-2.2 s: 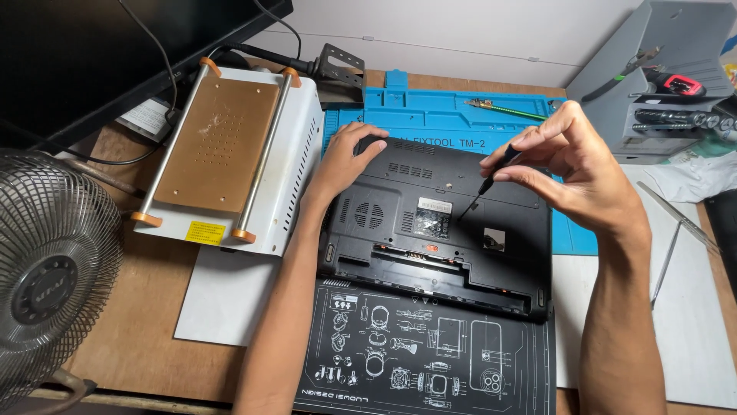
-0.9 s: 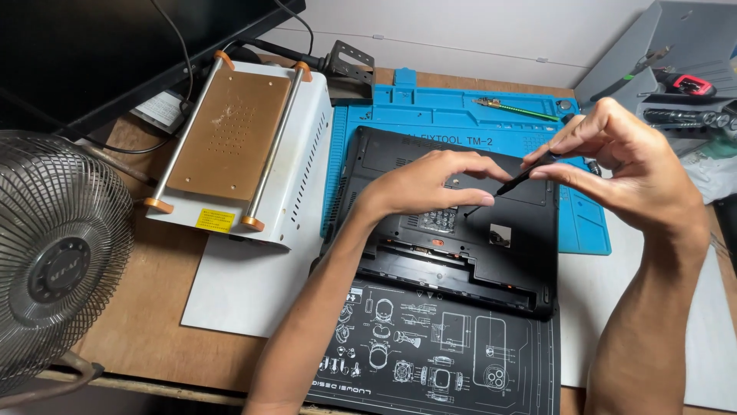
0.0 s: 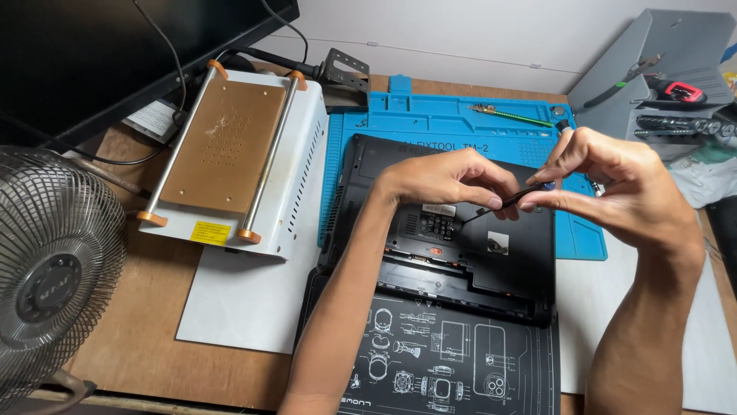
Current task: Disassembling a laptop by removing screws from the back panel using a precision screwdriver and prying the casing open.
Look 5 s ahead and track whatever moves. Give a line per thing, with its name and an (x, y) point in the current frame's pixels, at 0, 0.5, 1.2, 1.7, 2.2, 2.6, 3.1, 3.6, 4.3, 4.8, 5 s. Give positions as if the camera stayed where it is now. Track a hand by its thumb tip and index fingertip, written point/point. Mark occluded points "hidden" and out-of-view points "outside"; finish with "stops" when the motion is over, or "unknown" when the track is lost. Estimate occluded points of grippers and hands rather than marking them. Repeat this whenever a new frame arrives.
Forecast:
black precision screwdriver with blue cap: (514, 199) (514, 197) (512, 193) (511, 193) (509, 190) (509, 191) (507, 191) (505, 193) (510, 183) (550, 163) (556, 159)
left hand: (506, 206)/(523, 213) (505, 206)/(527, 211) (512, 227)/(525, 206) (510, 215)/(524, 207) (508, 213)/(524, 204) (513, 217)/(512, 201) (505, 218)/(512, 202) (499, 216)/(488, 200) (482, 225)/(487, 210) (473, 211)/(472, 210) (477, 209)/(475, 207)
right hand: (533, 212)/(549, 186) (534, 204)/(552, 183) (533, 196)/(517, 180) (536, 193)/(519, 173) (532, 188)/(518, 164) (521, 192)/(507, 178) (523, 191)/(506, 177) (517, 196)/(507, 187) (525, 184)/(512, 167) (573, 158)/(577, 129) (581, 150)/(587, 123)

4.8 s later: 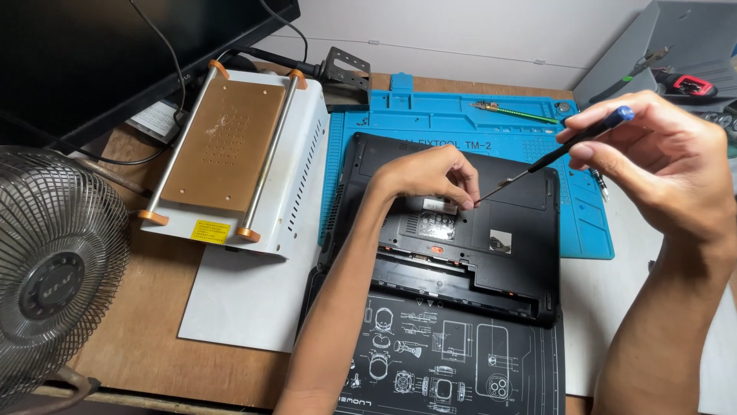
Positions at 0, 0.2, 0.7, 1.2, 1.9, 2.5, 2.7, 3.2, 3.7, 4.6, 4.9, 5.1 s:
black precision screwdriver with blue cap: (550, 158) (556, 154) (576, 145) (598, 140) (585, 152) (574, 162) (573, 162) (585, 182) (613, 181) (621, 175) (619, 172) (621, 178)
left hand: (474, 209)/(473, 208) (477, 206)/(475, 205) (446, 168)/(450, 171) (379, 107)/(380, 120) (462, 135)/(437, 143) (534, 166)/(543, 171) (536, 183)/(554, 178) (579, 200)/(573, 202) (603, 197)/(603, 198) (593, 186)/(604, 177) (590, 180)/(600, 175) (585, 172)/(598, 166)
right hand: (574, 152)/(578, 123) (582, 144)/(588, 117) (601, 129)/(614, 106) (612, 126)/(628, 105) (594, 140)/(606, 124) (586, 143)/(604, 139) (586, 143)/(604, 140) (605, 168)/(606, 153) (631, 167)/(629, 155) (637, 163)/(661, 158) (638, 158)/(649, 148) (631, 167)/(664, 169)

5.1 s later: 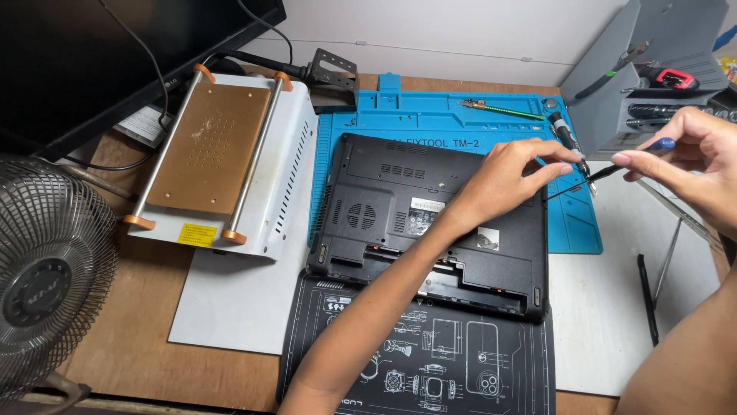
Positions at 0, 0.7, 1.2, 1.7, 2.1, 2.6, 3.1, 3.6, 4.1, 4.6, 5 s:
left hand: (570, 167)/(582, 161) (523, 120)/(535, 114) (484, 96)/(499, 88) (496, 103)/(507, 96) (485, 99)/(497, 92) (489, 103)/(499, 97) (490, 104)/(500, 97) (491, 104)/(501, 99) (492, 106)/(502, 99) (497, 111)/(506, 106) (507, 121)/(516, 115)
right hand: (615, 161)/(647, 162) (624, 165)/(649, 161) (620, 165)/(647, 166) (628, 172)/(618, 157) (632, 163)/(626, 141) (642, 152)/(633, 135) (643, 155)/(634, 140) (635, 157)/(634, 140) (637, 155)/(634, 131) (642, 149)/(635, 127) (642, 146)/(633, 124)

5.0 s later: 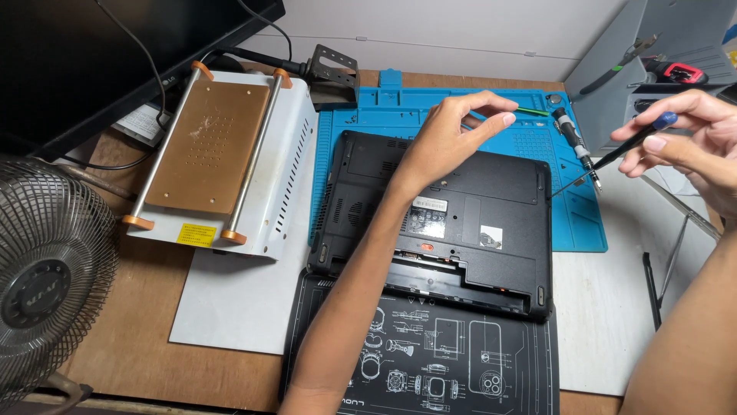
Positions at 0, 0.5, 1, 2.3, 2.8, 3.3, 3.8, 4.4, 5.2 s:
black precision screwdriver with blue cap: (610, 157) (610, 157) (629, 141) (639, 124) (643, 121) (623, 120) (617, 122) (612, 125) (613, 129)
left hand: (511, 117)/(520, 111) (517, 125)/(526, 120) (531, 154)/(537, 147) (475, 138)/(479, 144) (390, 118)/(399, 119) (440, 123)/(434, 115) (457, 136)/(451, 130) stops
right hand: (649, 142)/(639, 120) (630, 150)/(631, 132) (670, 124)/(674, 97) (715, 103)/(697, 94) (698, 104)/(703, 84) (658, 101)/(675, 79) (642, 108)/(669, 83) (634, 112)/(664, 87) (635, 107)/(666, 90)

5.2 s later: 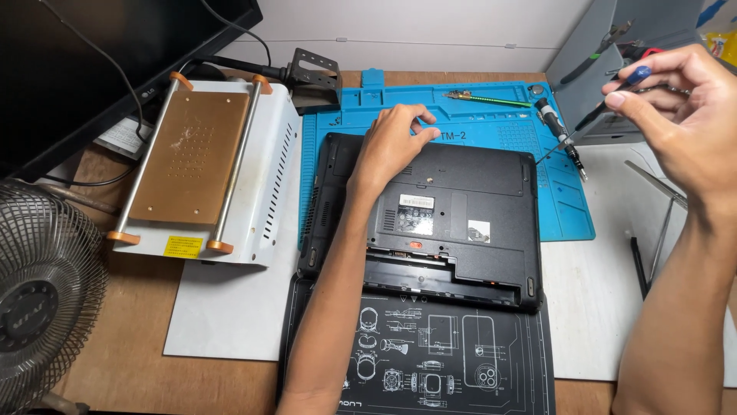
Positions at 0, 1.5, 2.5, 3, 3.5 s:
left hand: (438, 132)/(434, 125) (438, 135)/(433, 123) (448, 140)/(444, 129) (447, 136)/(444, 127) (458, 140)/(452, 134)
right hand: (611, 95)/(639, 76) (597, 77)/(653, 62) (604, 78)/(652, 70) (601, 82)/(645, 73) (606, 83)/(646, 75)

